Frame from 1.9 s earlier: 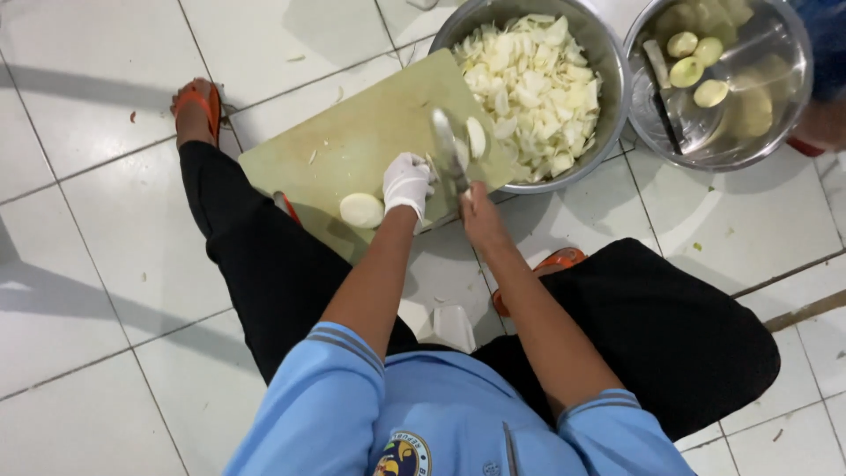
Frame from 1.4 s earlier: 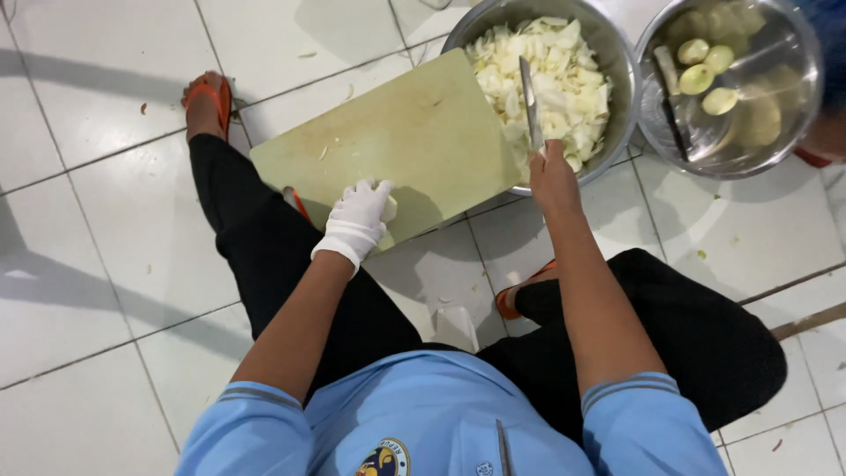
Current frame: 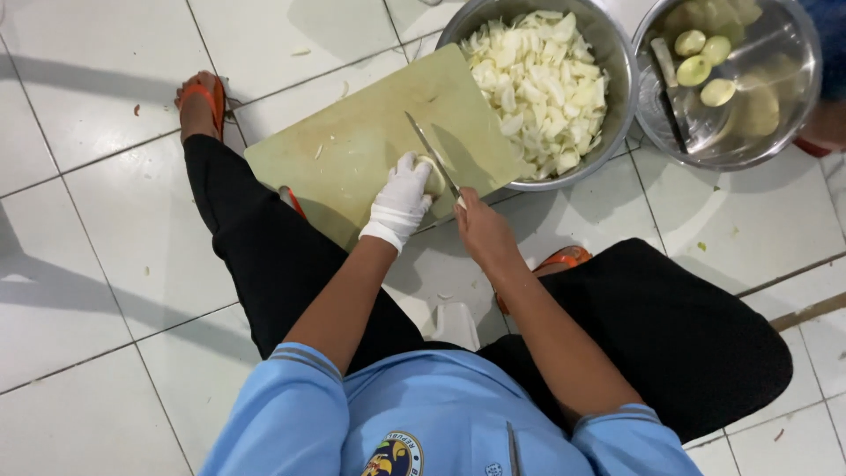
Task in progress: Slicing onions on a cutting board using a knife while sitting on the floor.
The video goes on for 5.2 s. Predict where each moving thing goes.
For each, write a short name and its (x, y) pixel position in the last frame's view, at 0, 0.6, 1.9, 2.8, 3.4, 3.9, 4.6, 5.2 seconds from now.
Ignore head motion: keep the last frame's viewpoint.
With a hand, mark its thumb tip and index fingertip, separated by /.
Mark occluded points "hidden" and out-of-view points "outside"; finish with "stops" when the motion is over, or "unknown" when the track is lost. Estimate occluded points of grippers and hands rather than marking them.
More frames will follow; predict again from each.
kitchen knife with pale handle: (435, 157) (443, 150) (430, 143) (428, 135) (424, 146) (420, 146) (421, 146) (495, 109)
bunch of onion slices: hidden hidden hidden (445, 159) (445, 159) (445, 159) (445, 159) (486, 137)
left hand: (428, 199)/(427, 171) (425, 189)/(425, 167) (423, 186)/(420, 175) (420, 182)/(421, 173) (424, 182)/(419, 173) (419, 183)/(421, 176) (418, 193)/(417, 175) (421, 192)/(415, 179)
right hand: (462, 206)/(464, 195) (465, 197)/(467, 187) (461, 182)/(454, 182) (458, 185)/(456, 179) (458, 190)/(452, 199) (451, 192)/(448, 192) (448, 181)/(442, 199) (503, 146)/(511, 144)

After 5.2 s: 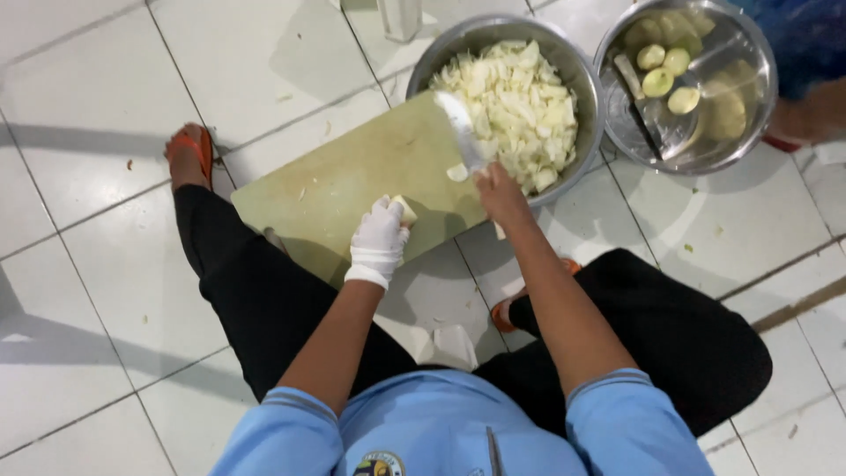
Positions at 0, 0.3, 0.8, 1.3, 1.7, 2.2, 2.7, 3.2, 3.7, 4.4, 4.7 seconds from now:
kitchen knife with pale handle: (467, 143) (510, 131) (408, 191) (404, 191) (401, 185) (401, 182) (406, 175) (400, 171) (411, 182) (399, 186) (413, 181)
peeled onion half: (400, 212) (401, 212) (400, 201) (397, 199) (396, 197) (398, 195) (399, 194) (398, 193) (401, 195) (395, 197) (402, 198)
left hand: (402, 229)/(396, 217) (403, 227)/(396, 214) (408, 222)/(404, 203) (409, 220)/(403, 201) (408, 219)/(404, 201) (406, 219)/(405, 204) (411, 216)/(405, 205) (408, 212)/(404, 203) (410, 215)/(405, 207) stops
right hand: (477, 177)/(486, 174) (516, 173)/(527, 162) (438, 235)/(439, 221) (438, 235)/(440, 231) (433, 227)/(436, 222) (433, 224)/(441, 218) (440, 214)/(438, 205) (436, 208)/(435, 198) (441, 224)/(444, 218) (433, 231)/(438, 227) (438, 215)/(440, 211)

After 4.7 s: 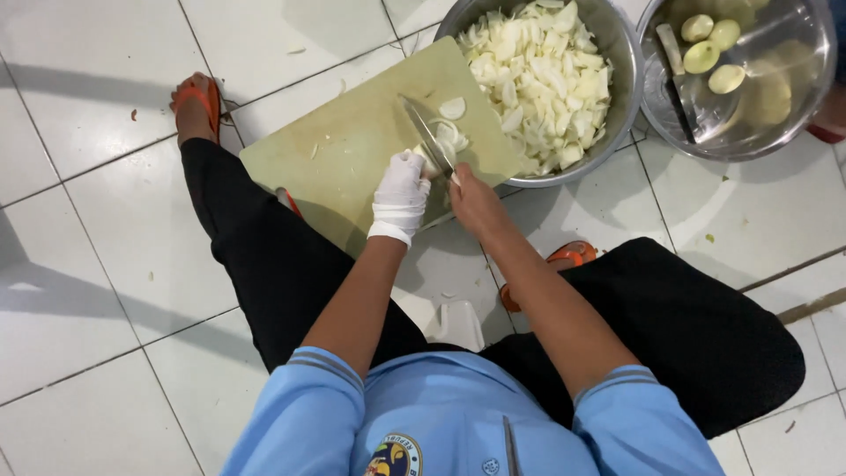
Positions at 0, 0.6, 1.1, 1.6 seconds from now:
right hand: (455, 181)/(457, 177) (448, 192)/(450, 182) (449, 196)/(453, 189) (453, 200)/(454, 191)

